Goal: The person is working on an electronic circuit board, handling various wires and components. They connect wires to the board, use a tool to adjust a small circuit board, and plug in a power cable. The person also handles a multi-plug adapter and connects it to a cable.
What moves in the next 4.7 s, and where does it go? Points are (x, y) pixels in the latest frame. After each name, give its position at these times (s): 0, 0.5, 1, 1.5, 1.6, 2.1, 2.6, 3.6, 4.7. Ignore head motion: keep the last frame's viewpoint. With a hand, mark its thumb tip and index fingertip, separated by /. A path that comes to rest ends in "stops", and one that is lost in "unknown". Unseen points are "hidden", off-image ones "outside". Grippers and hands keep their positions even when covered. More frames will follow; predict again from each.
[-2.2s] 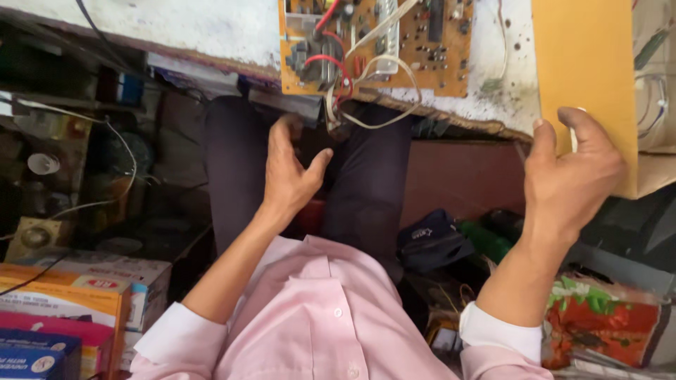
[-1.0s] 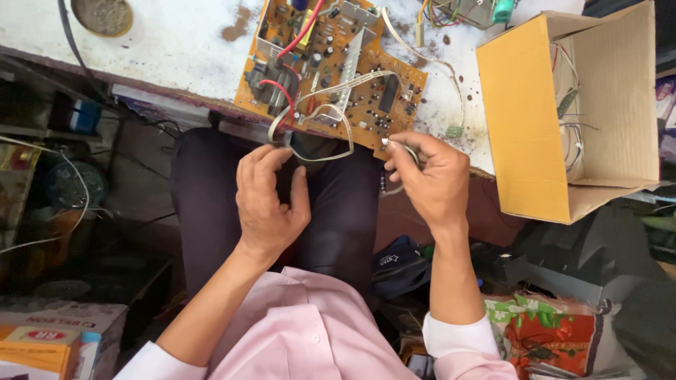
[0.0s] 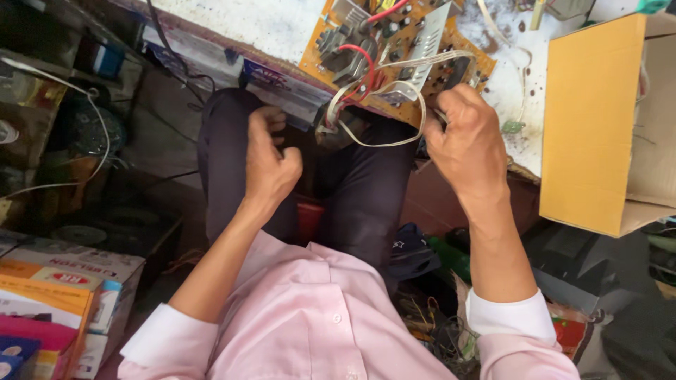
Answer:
small circuit board with white socket: (340, 129) (342, 159) (503, 284) (547, 187) (550, 180) (570, 77) (560, 37) (576, 34) (571, 25)
short white wire with connector: (435, 118) (432, 134) stops
left hand: (290, 147)/(277, 109) (340, 172)/(345, 164) (520, 279)/(525, 274) (526, 184)/(550, 181) (529, 174)/(555, 174) (497, 114)/(492, 97) outside unknown
right hand: (429, 115)/(442, 112) (448, 151)/(464, 133) outside/(619, 304) (539, 218)/(675, 201) (535, 215)/outside (540, 84)/outside (516, 15)/outside (603, 35)/(671, 5) (619, 23)/outside

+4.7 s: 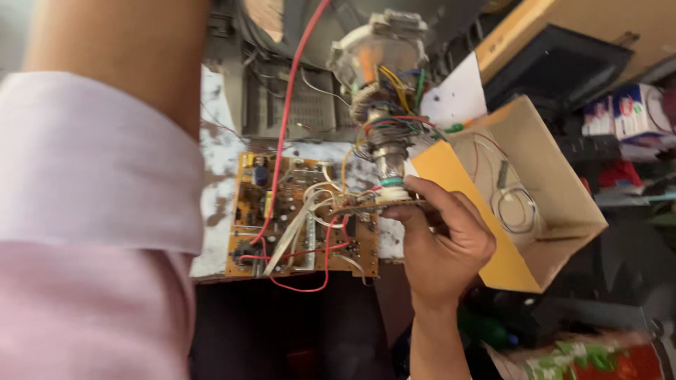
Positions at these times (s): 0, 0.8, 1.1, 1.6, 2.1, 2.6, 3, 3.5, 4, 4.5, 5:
right hand: (402, 204)/(416, 179) (402, 202)/(412, 176) (398, 207)/(418, 180) (403, 167)/(404, 160) (406, 146)/(401, 140) (409, 141)/(398, 138) (441, 196)/(440, 188) (446, 215)/(438, 203) (275, 359)/(252, 363) (41, 287)/(11, 267) outside/(12, 364)

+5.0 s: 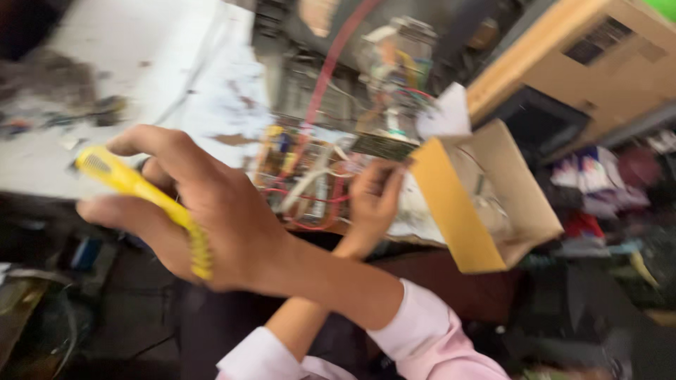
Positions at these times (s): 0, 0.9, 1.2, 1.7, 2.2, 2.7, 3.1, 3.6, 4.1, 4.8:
yellow soldering iron: (121, 177) (528, 264) (496, 261) (481, 256) (474, 253) (468, 257) (462, 256) (453, 253) (447, 253) (492, 259)
right hand: (118, 208)/(138, 157) (534, 265)/(525, 248) (477, 258)/(486, 248) (454, 254)/(465, 246) (449, 255)/(459, 252) (441, 258)/(449, 259) (436, 259)/(442, 263) (430, 255)/(433, 261) (428, 253)/(427, 258) (490, 264)/(499, 248)

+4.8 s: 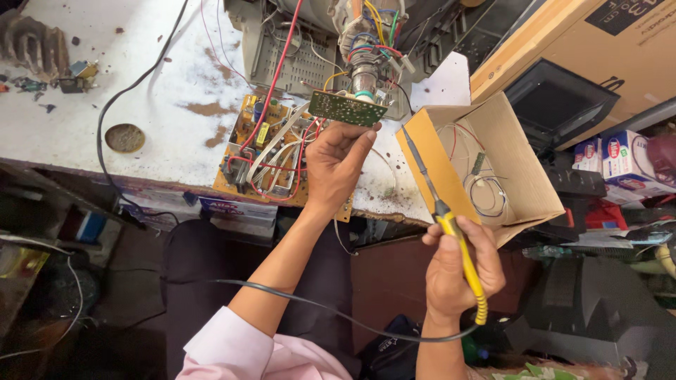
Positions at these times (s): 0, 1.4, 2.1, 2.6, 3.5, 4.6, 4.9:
yellow soldering iron: (452, 232) (17, 128) (24, 132) stops
black power cable: (111, 103) (111, 103) (90, 148) (97, 193) (143, 135) (93, 159) (71, 169)
left hand: (370, 137)/(372, 133) (53, 273)/(45, 261) (69, 211)/(63, 211) (79, 346)/(86, 339) (133, 296)/(134, 291) (100, 329)/(104, 333) outside/(10, 219)
right hand: (451, 238)/(463, 220) (12, 153)/outside (89, 176)/(93, 170) (89, 66)/(65, 75) outside unknown

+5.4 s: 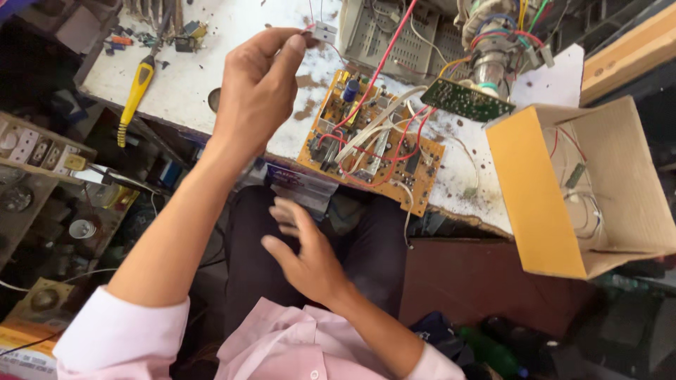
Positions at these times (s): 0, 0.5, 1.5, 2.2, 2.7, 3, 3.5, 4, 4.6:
black power cable: (227, 148) (335, 51) hidden hidden (264, 126) stops
thin red and black wire pair: (322, 26) (322, 26) (322, 26) (322, 26) (331, 34) (329, 32) (328, 37) (330, 40) (333, 45)
left hand: (298, 48)/(306, 40) (348, 53)/(348, 50) (336, 67)/(341, 72) (317, 83)/(325, 66) (338, 157)/(314, 93) (329, 156)/(319, 99) stops
right hand: (271, 244)/(276, 213) (434, 250)/(422, 248) (445, 242)/(437, 243) (423, 80)/(413, 69) (382, 72)/(380, 65) (387, 68)/(383, 62) (388, 73)/(383, 68) stops

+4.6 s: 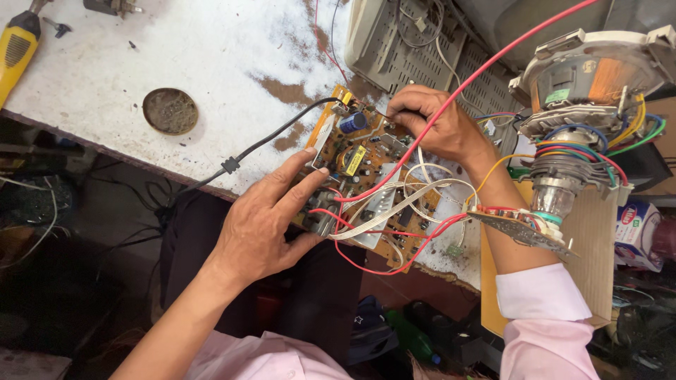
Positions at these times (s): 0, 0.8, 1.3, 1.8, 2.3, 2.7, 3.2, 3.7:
left hand: (322, 234)/(322, 171) (319, 238)/(320, 171) (322, 236)/(322, 173) (320, 237)/(321, 175) (319, 238)/(320, 175) (320, 238)/(319, 175) (324, 247)/(318, 183) (320, 254)/(311, 211)
right hand: (399, 118)/(392, 114) (400, 125)/(392, 116) (398, 127)/(391, 118) (422, 100)/(425, 85) (408, 130)/(409, 123) (400, 130)/(402, 121) (399, 134)/(400, 121) (460, 283)/(458, 281)

